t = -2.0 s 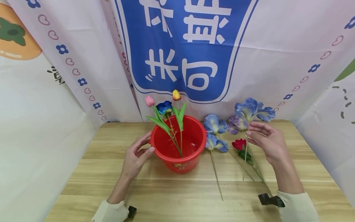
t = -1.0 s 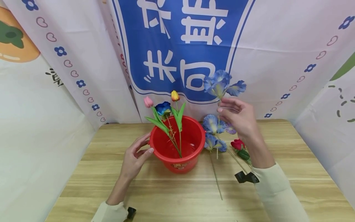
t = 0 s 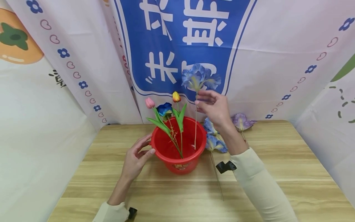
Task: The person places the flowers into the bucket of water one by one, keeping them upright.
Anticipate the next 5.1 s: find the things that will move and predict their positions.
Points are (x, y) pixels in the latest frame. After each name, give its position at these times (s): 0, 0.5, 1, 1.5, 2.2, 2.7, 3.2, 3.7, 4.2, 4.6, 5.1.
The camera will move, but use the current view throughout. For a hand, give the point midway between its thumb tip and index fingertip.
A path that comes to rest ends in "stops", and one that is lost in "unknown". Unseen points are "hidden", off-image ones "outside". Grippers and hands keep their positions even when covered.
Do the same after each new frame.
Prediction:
blue artificial iris: (197, 79) (190, 94) (186, 98) (180, 99) (186, 99) (190, 108) stops
right hand: (192, 98) (186, 111) (182, 114) (175, 114) (182, 116) (190, 118) (202, 119) (221, 125) (225, 132) (223, 136) (212, 147)

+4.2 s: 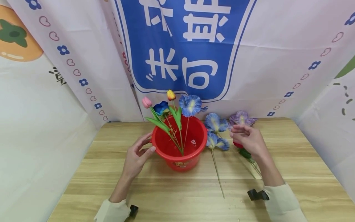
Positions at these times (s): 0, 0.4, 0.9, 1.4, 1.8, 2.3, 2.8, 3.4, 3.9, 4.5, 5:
blue artificial iris: (215, 142) (215, 142) (215, 142) (215, 142) (213, 137) (220, 128) (224, 121) (221, 103) (205, 85) (187, 76) (174, 81)
right hand: (226, 130) (224, 134) (213, 145) (207, 153) (210, 151) (216, 143) (221, 135) (218, 121) (205, 106) (188, 97) (174, 99)

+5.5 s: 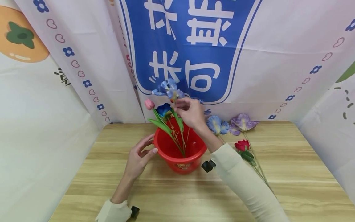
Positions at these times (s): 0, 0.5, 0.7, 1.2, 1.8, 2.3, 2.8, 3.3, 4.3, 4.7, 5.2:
blue artificial iris: (169, 90) (168, 99) stops
right hand: (169, 106) (169, 113) (169, 114) (170, 116) (174, 119) (185, 121) (207, 122) (225, 128) (249, 150) (249, 158) (248, 162)

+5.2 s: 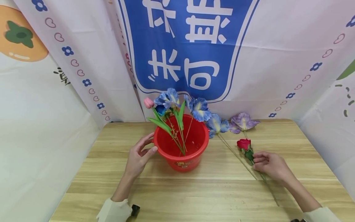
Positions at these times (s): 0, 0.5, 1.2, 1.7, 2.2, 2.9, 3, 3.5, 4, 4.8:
red artificial rose: (245, 146) (243, 143) (245, 128) (236, 114) (226, 100) (215, 85) (212, 81) (195, 77) (189, 80) (183, 91)
right hand: (248, 161) (249, 159) (247, 145) (235, 133) (224, 121) (211, 107) (208, 105) (192, 99) (185, 101) (181, 109)

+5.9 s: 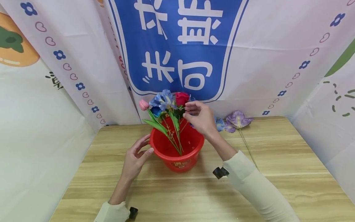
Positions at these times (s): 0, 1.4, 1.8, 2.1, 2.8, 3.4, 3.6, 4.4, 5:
blue artificial iris: (220, 125) (220, 125) (220, 125) (220, 125) (220, 125) (213, 124) (213, 123) (219, 112) (225, 99)
right hand: (180, 110) (221, 118) (223, 125) (224, 129) (221, 137) (219, 142) (218, 143) (223, 136) (224, 127)

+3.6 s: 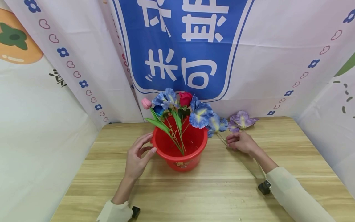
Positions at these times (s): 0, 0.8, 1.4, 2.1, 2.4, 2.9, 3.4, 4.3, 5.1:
blue artificial iris: (217, 124) (223, 113) (229, 99) (225, 74) (215, 63) (203, 55) (187, 61) (175, 88) (176, 92)
right hand: (221, 143) (226, 136) (228, 127) (220, 111) (208, 102) (195, 95) (182, 96) (175, 115) (181, 118)

